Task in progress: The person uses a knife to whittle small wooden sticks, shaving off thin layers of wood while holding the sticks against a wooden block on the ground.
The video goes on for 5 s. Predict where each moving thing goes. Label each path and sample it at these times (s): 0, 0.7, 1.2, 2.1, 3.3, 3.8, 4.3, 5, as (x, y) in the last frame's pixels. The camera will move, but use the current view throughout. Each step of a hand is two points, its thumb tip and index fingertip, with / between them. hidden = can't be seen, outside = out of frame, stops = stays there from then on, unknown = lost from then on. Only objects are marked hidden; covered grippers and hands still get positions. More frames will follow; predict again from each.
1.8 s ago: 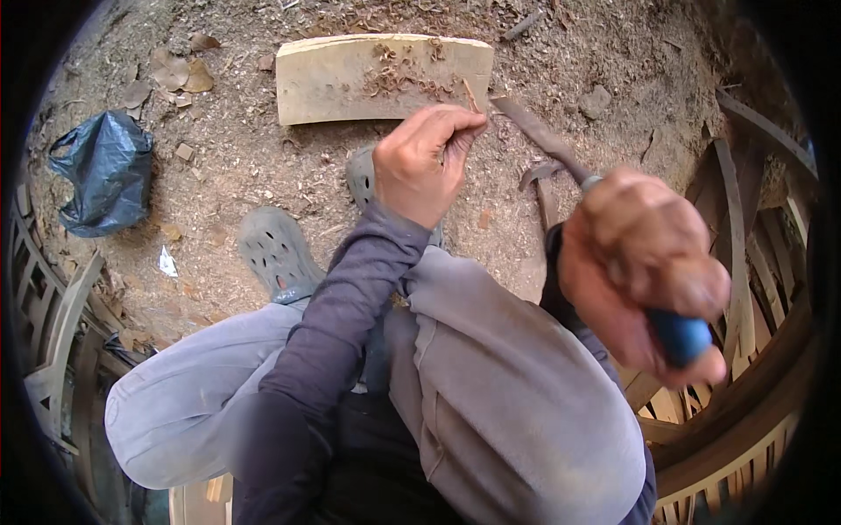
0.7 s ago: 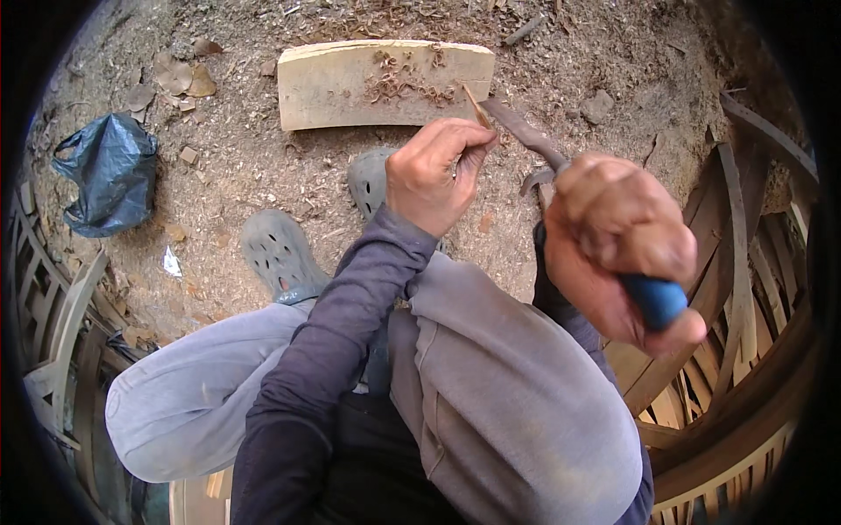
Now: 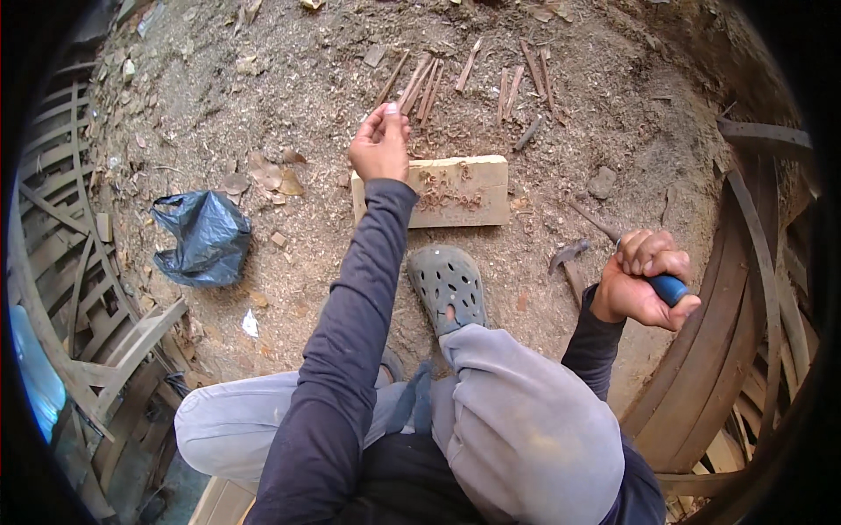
blue-handled knife: (622, 243) (626, 257) (624, 255) (629, 241) (589, 225) (595, 244) (600, 231) (585, 229)
thin whittled wooden stick: (410, 96) (404, 77) stops
reddish-brown wooden stick: (468, 66) (468, 66) (473, 66) (492, 135) (540, 184) (517, 170) (525, 174) (540, 198)
left hand: (385, 107)/(381, 101) (466, 85)/(457, 72) (463, 83)/(462, 72) (473, 154)/(479, 136) (521, 216)/(516, 199) (511, 212)/(508, 201) (500, 204)/(512, 209) (508, 216)/(524, 227)
right hand: (698, 312)/(649, 271) (688, 305)/(639, 275) (686, 298)/(633, 274) (622, 218)/(610, 199) (571, 169)/(565, 173) (557, 206)/(569, 199) (583, 177)/(587, 157) (588, 163)/(571, 169)

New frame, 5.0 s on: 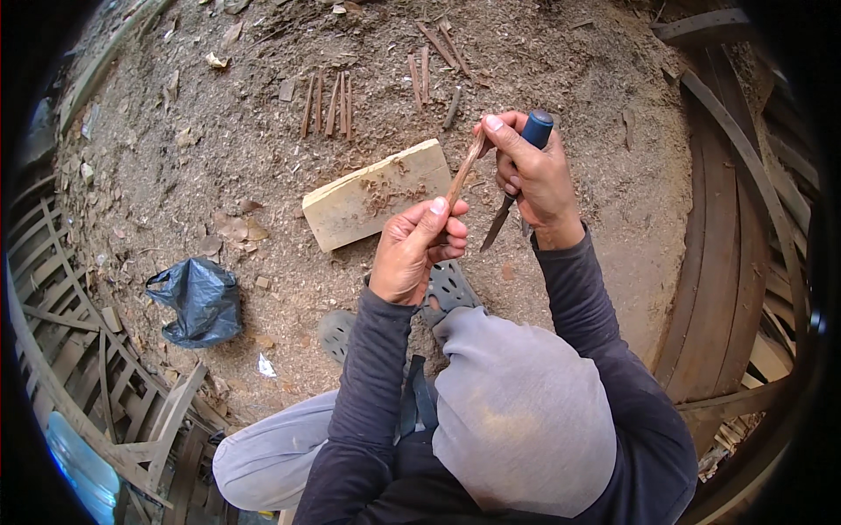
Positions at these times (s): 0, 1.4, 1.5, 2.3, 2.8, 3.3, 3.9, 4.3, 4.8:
blue-handled knife: (516, 184) (507, 172) (502, 171) (546, 198) (478, 173) (465, 184) (477, 174) (460, 179) (453, 185)
reddish-brown wooden stick: (465, 169) (425, 191) (427, 190) (433, 188) (428, 190) (432, 195) (431, 189) stops
left hand: (436, 199)/(460, 203) (407, 210)/(401, 201) (409, 210)/(403, 202) (415, 203)/(409, 203) (417, 207)/(410, 198) (418, 211)/(414, 211) (418, 201)/(411, 201) stops
right hand: (493, 118)/(481, 130) (636, 174)/(532, 151) (637, 199)/(538, 163) (720, 331)/(616, 267) (572, 158)/(503, 157) (545, 168)/(479, 163) (568, 160)/(498, 156) (551, 177)/(485, 168) (524, 179)/(469, 164)

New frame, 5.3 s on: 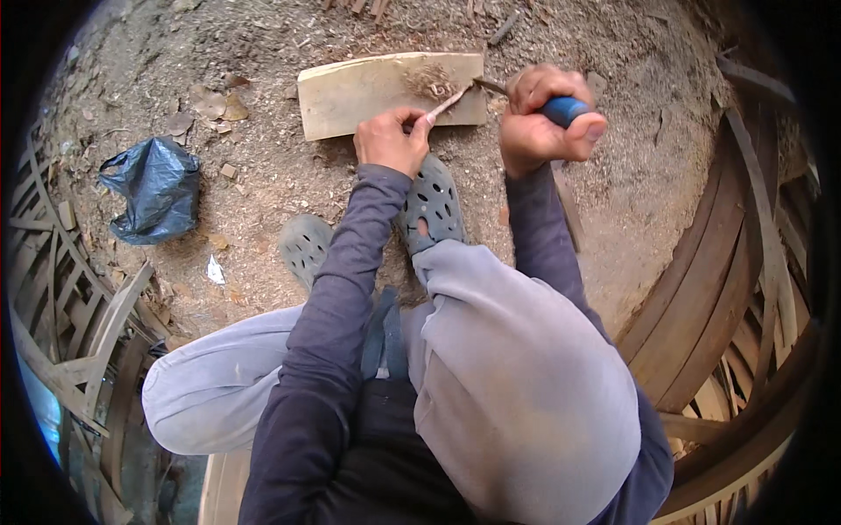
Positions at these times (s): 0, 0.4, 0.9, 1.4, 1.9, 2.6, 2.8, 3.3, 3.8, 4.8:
blue-handled knife: (516, 94) (590, 88) (576, 117) (553, 107) (491, 115) (417, 112) (417, 119) (422, 121) (454, 110) (464, 105)
reddish-brown wooden stick: (448, 102) (446, 102) (415, 114) (412, 115) (417, 113) (412, 118) (418, 120) (419, 123) (412, 121) (402, 117)
left hand: (432, 115)/(422, 113) (427, 119)/(419, 116) (420, 134)/(414, 123) (434, 132)/(422, 116) (431, 132)/(425, 127) (434, 134)/(426, 129) (435, 135)/(427, 130) (432, 132)/(423, 130) (429, 134)/(415, 134) (416, 132)/(403, 126)
right hand: (614, 126)/(538, 88) (701, 160)/(620, 101) (698, 186)/(609, 136) (691, 164)/(589, 123) (695, 248)/(556, 173) (545, 125)/(459, 122) (584, 157)/(475, 138) (551, 154)/(460, 137) (617, 183)/(505, 138) (658, 155)/(514, 129)

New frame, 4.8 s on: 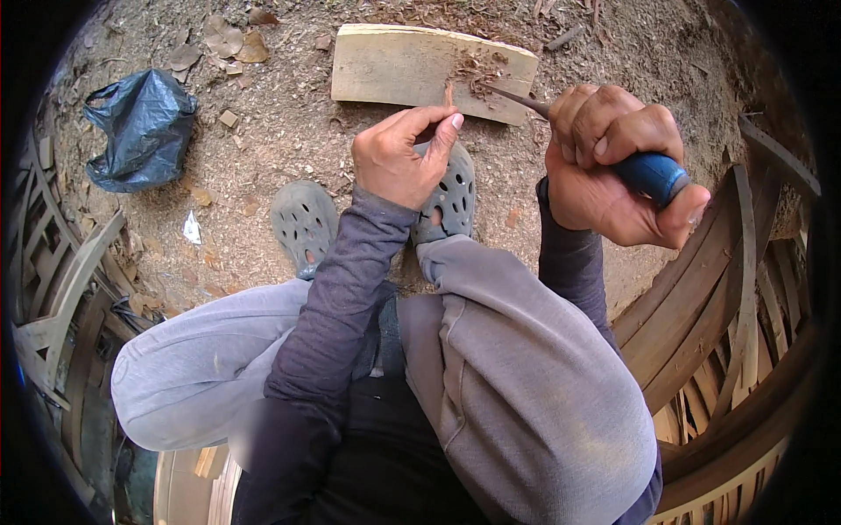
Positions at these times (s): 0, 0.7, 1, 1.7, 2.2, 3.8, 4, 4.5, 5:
blue-handled knife: (555, 114) (548, 134) (517, 127) (521, 115) (498, 89) (496, 105) (517, 119) (503, 105) (491, 107)
left hand: (462, 118)/(448, 108) (472, 123)/(460, 115) (473, 113)/(461, 109) (478, 109)/(464, 104) (481, 116)/(466, 114) (477, 108)/(464, 103) (470, 103)/(459, 98) (475, 99)/(462, 93) (482, 108)/(468, 104)
right hand: (716, 224)/(602, 157) (741, 302)/(613, 205) (718, 295)/(594, 197) (677, 216)/(556, 152) (649, 143)/(529, 98) (657, 223)/(547, 158) (660, 229)/(552, 167) (647, 234)/(545, 166) (591, 186)/(513, 147)

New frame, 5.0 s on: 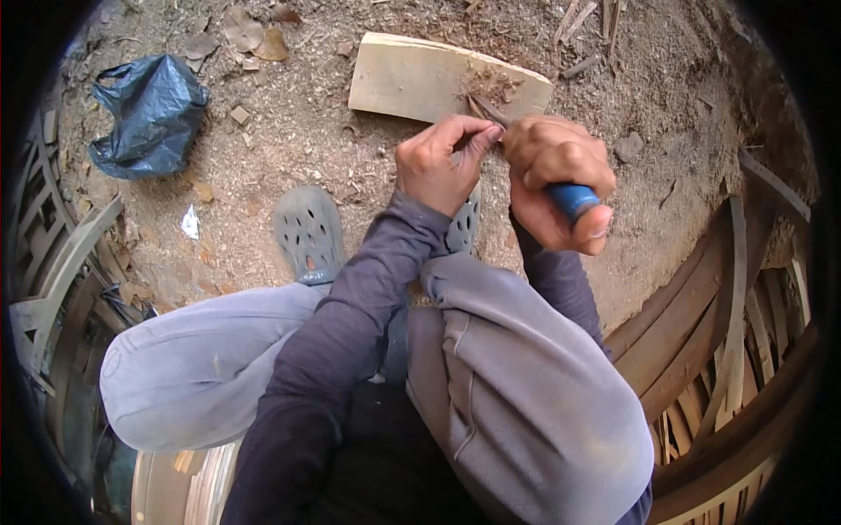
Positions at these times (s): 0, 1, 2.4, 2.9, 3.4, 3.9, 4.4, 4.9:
blue-handled knife: (515, 131) (527, 132) (561, 124) (551, 141) (509, 137) (528, 142) (533, 155) (523, 131)
right hand: (604, 217)/(530, 171) (675, 281)/(579, 205) (691, 250)/(603, 173) (705, 284)/(597, 203) (632, 271)/(550, 196) (662, 292)/(571, 211) (663, 304)/(576, 233) (644, 266)/(563, 189)

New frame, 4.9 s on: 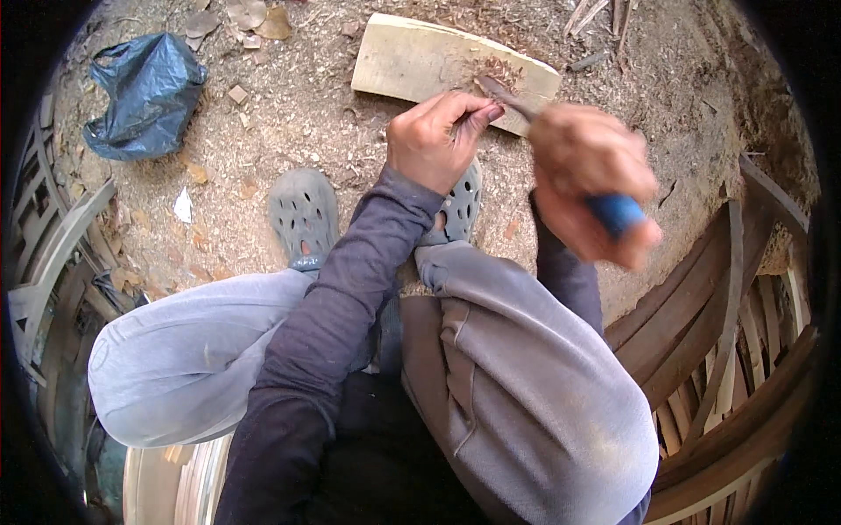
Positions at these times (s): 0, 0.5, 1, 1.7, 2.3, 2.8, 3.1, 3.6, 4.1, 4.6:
blue-handled knife: (540, 122) (590, 141) (582, 139) (590, 136) (558, 128) (534, 109) (533, 109) (523, 97) (535, 96) (515, 98)
left hand: (501, 107)/(487, 101) (499, 116)/(482, 106) (497, 120)/(481, 114) (481, 121)/(472, 114) (484, 125)/(472, 120) (479, 104)/(470, 96) stops
right hand: (658, 266)/(577, 184) (715, 299)/(632, 210) (721, 299)/(632, 212) (726, 301)/(637, 200) (710, 298)/(608, 198) (692, 241)/(576, 161) (653, 192)/(555, 134) (686, 206)/(561, 141) (706, 246)/(586, 160) (658, 201)/(552, 145)

